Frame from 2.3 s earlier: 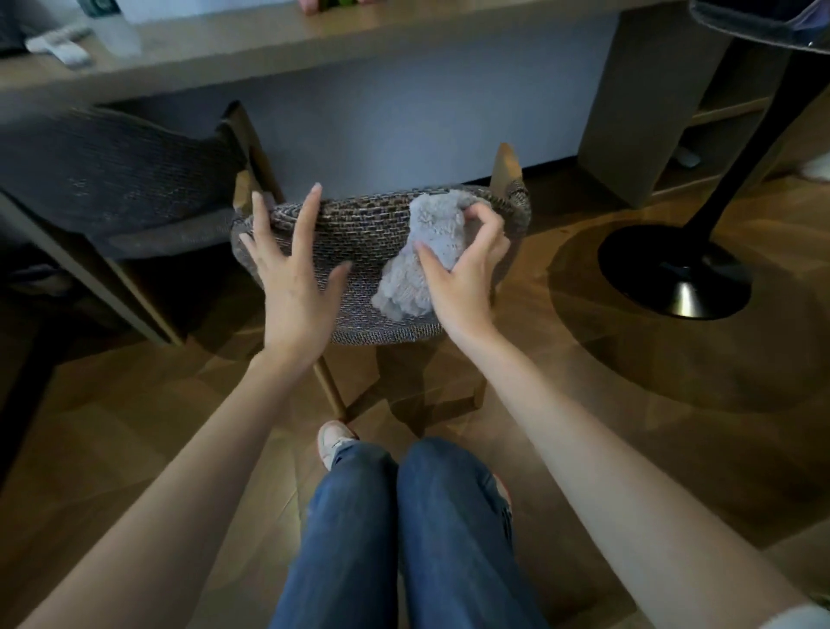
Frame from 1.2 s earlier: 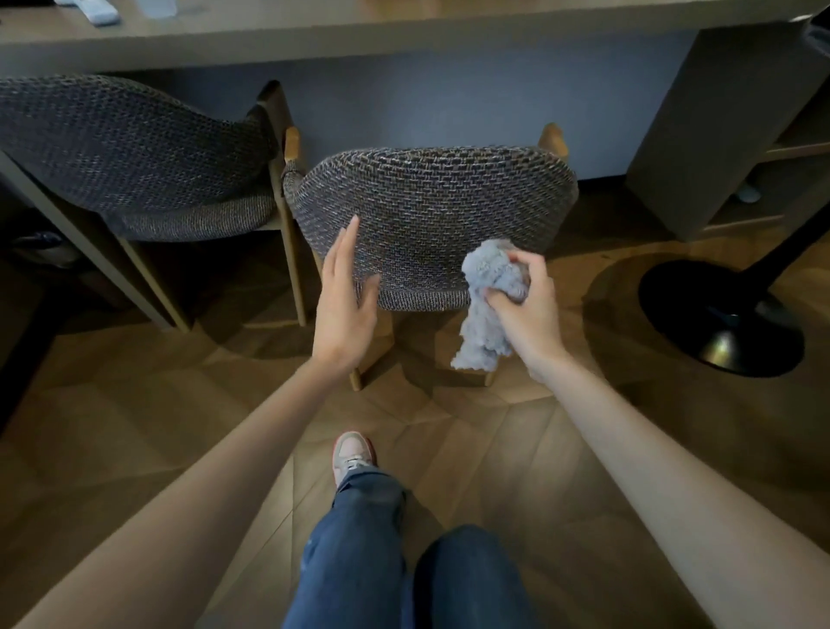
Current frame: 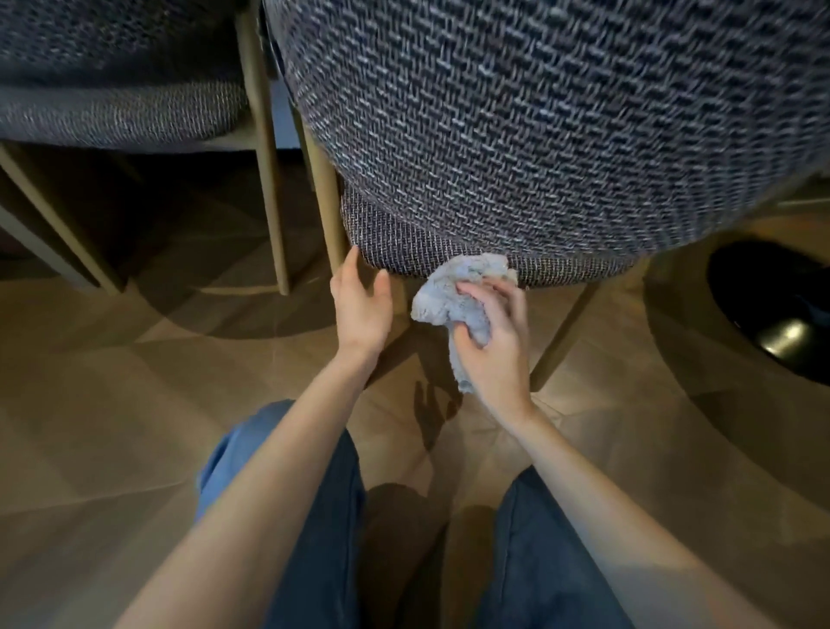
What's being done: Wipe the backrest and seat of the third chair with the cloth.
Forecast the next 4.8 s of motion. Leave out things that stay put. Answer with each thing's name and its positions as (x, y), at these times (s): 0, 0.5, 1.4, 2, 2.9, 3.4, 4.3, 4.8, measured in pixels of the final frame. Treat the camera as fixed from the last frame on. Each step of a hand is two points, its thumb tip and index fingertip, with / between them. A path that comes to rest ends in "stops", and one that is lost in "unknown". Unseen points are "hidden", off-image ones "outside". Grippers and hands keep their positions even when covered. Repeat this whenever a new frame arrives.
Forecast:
gray fluffy cloth: (459, 301) (421, 256) (387, 239) (501, 275) (566, 271) (619, 267) (551, 288) (435, 312)
left hand: (380, 271)/(352, 244) (356, 300)/(350, 239) (339, 275)/(328, 231) (403, 289)/(423, 254) (447, 307)/(480, 254) (458, 314)/(493, 263) (424, 309)/(456, 253) (420, 313)/(422, 306)
right hand: (461, 323)/(461, 286) (400, 280)/(384, 238) (376, 263)/(344, 221) (500, 299)/(470, 290) (571, 296)/(552, 271) (617, 256)/(647, 233) (530, 294)/(549, 268) (409, 356)/(431, 273)

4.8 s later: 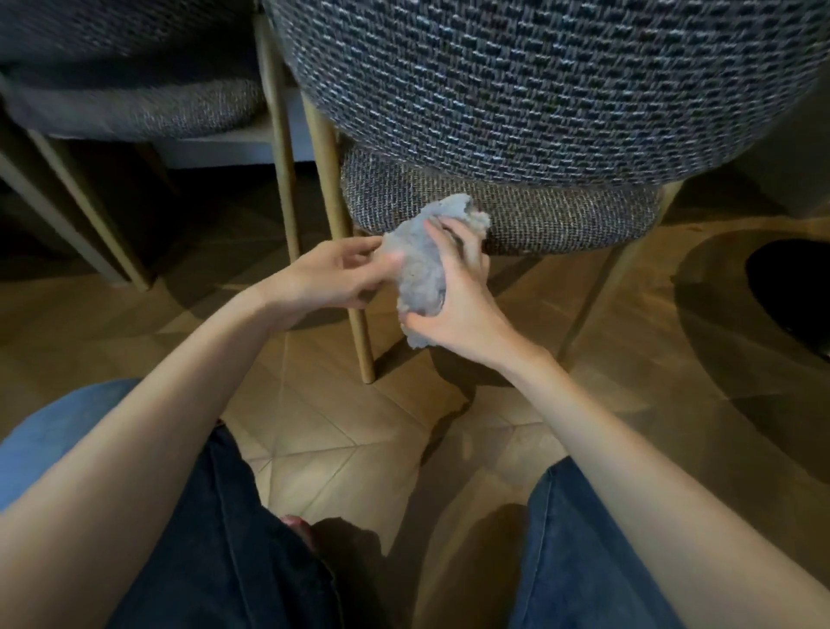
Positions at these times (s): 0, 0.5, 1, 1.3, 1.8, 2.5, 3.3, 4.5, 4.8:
gray fluffy cloth: (425, 263) (310, 195) (317, 150) (327, 185) (346, 284) (360, 357) (344, 274) (722, 259) (692, 231)
left hand: (407, 258)/(410, 254) (273, 170)/(266, 148) (316, 125)/(282, 98) (313, 171)/(305, 157) (344, 267)/(334, 253) (354, 341)/(351, 332) (337, 247)/(322, 236) (709, 226)/(699, 226) (675, 231)/(699, 174)
right hand: (401, 314)/(423, 228) (344, 228)/(328, 168) (337, 197)/(333, 126) (326, 244)/(323, 177) (358, 315)/(355, 271) (358, 359)/(367, 343) (354, 283)/(350, 260) (755, 247)/(776, 218) (737, 196)/(743, 170)

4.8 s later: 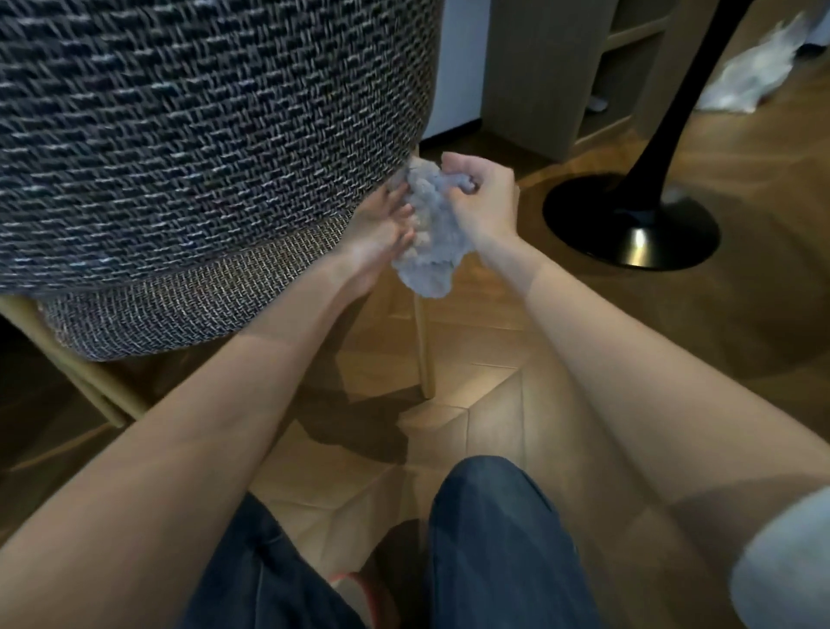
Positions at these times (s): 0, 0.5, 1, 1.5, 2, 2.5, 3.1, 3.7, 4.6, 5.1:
gray fluffy cloth: (431, 227) (418, 218) (408, 196) (413, 280) (409, 275) (423, 389) (417, 324) (460, 307) hidden hidden
left hand: (410, 235)/(408, 176) (386, 206)/(402, 192) (390, 240)/(376, 196) (392, 239)/(375, 197) (391, 240)/(377, 196) (389, 239)/(374, 199) (392, 238)/(375, 197) (392, 259)/(386, 219) unknown
right hand: (449, 184)/(445, 160) (408, 195)/(422, 173) (413, 152)/(423, 127) (420, 263)/(426, 237) (404, 260)/(425, 234) (424, 374)/(423, 366) (418, 307)/(416, 297) (453, 271)/(458, 269) unknown

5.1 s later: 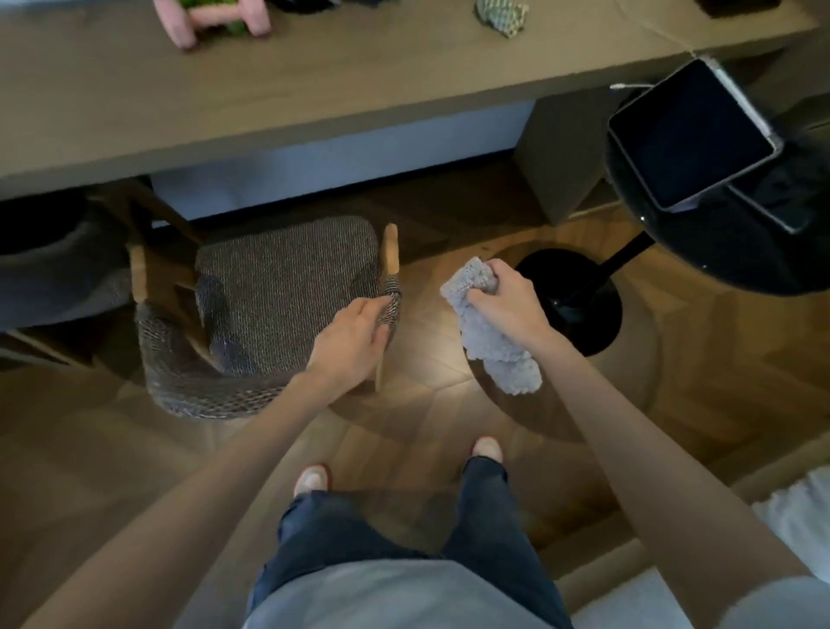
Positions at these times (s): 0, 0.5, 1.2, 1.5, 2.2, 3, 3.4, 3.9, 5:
gray fluffy cloth: (488, 327) (507, 278) (450, 264) (442, 268) (414, 288) (442, 322) (456, 325) (452, 329) (451, 313)
left hand: (384, 321)/(385, 292) (424, 319)/(405, 297) (396, 318)/(371, 309) (410, 326)/(384, 313) (391, 318)/(383, 307) (435, 327)/(431, 318) (444, 341)/(448, 329) (432, 331)/(430, 341) (454, 320)/(430, 312)
right hand: (467, 288)/(472, 273) (475, 258)/(473, 248) (421, 260)/(395, 244) (418, 271)/(388, 259) (403, 276)/(385, 268) (438, 311)/(432, 301) (448, 306)/(441, 301) (439, 294)/(437, 291) (447, 298)/(442, 292)

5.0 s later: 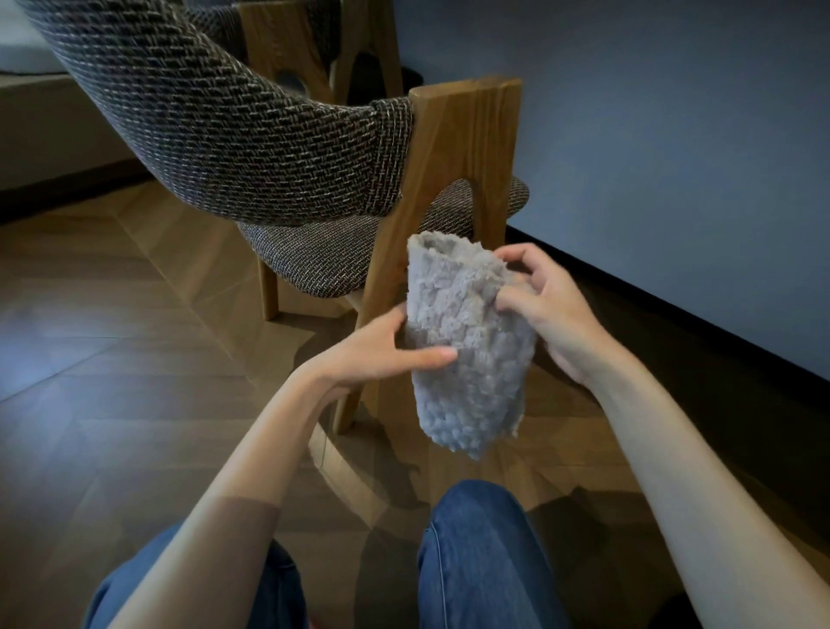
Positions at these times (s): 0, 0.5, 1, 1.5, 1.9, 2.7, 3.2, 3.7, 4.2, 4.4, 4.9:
gray fluffy cloth: (467, 340) (411, 335) (508, 231) (492, 129) (485, 119) (384, 289) (374, 305) (350, 381) (355, 354) (350, 379) (360, 354)
left hand: (454, 353)/(443, 313) (424, 299)/(406, 282) (376, 245)/(380, 191) (354, 238)/(367, 169) (348, 237)/(365, 165) (313, 256)/(335, 184) (315, 260)/(336, 187) (312, 302)/(334, 245) (312, 336)/(330, 280) (317, 344)/(334, 286) (316, 342)/(336, 286)
right hand: (486, 295)/(483, 261) (410, 365)/(434, 280) (521, 214)/(545, 203) (471, 126)/(503, 84) (462, 121)/(488, 78) (368, 290)/(404, 261) (360, 291)/(401, 275) (346, 363)/(380, 347) (344, 341)/(382, 329) (337, 367)/(375, 357) (343, 339)/(388, 329)

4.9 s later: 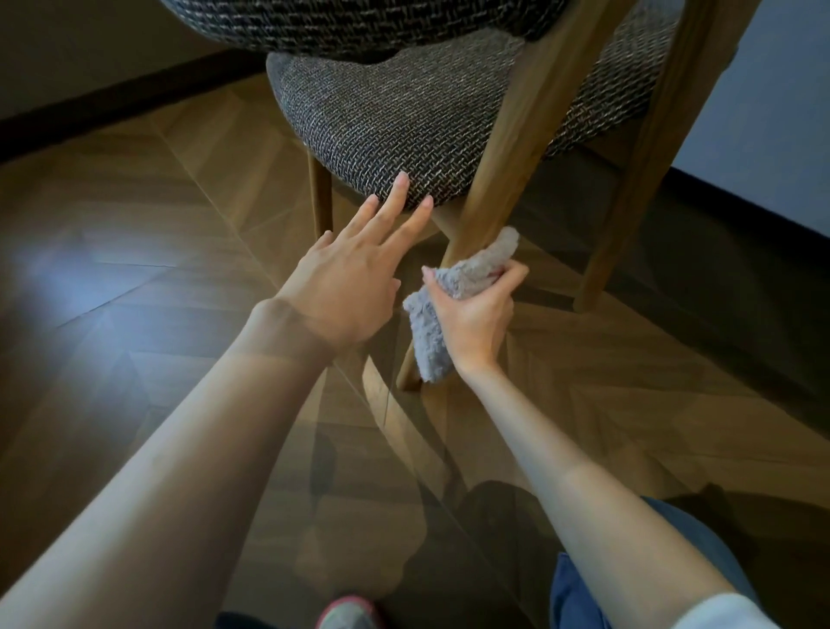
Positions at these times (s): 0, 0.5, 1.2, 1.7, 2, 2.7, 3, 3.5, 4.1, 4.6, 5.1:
gray fluffy cloth: (447, 296) (407, 379) (537, 244) (707, 40) (627, 200) (599, 256) (572, 304) (647, 165) (720, 39) outside (501, 110)
left hand: (395, 275)/(428, 186) (400, 282)/(427, 187) (461, 190)/(478, 121) (525, 176)/(489, 105) (517, 191)/(489, 109) (498, 183)/(471, 118) (493, 180)/(468, 120) (497, 182)/(478, 113) (493, 170)/(484, 105) outside outside
right hand: (426, 273)/(488, 263) (391, 351)/(440, 337) (505, 218)/(579, 192) (675, 37)/outside (608, 194)/(681, 159) (585, 241)/(641, 225) (574, 289)/(613, 281) (640, 136)/(723, 114) (683, 12)/outside (534, 37)/outside (504, 137)/(468, 76)

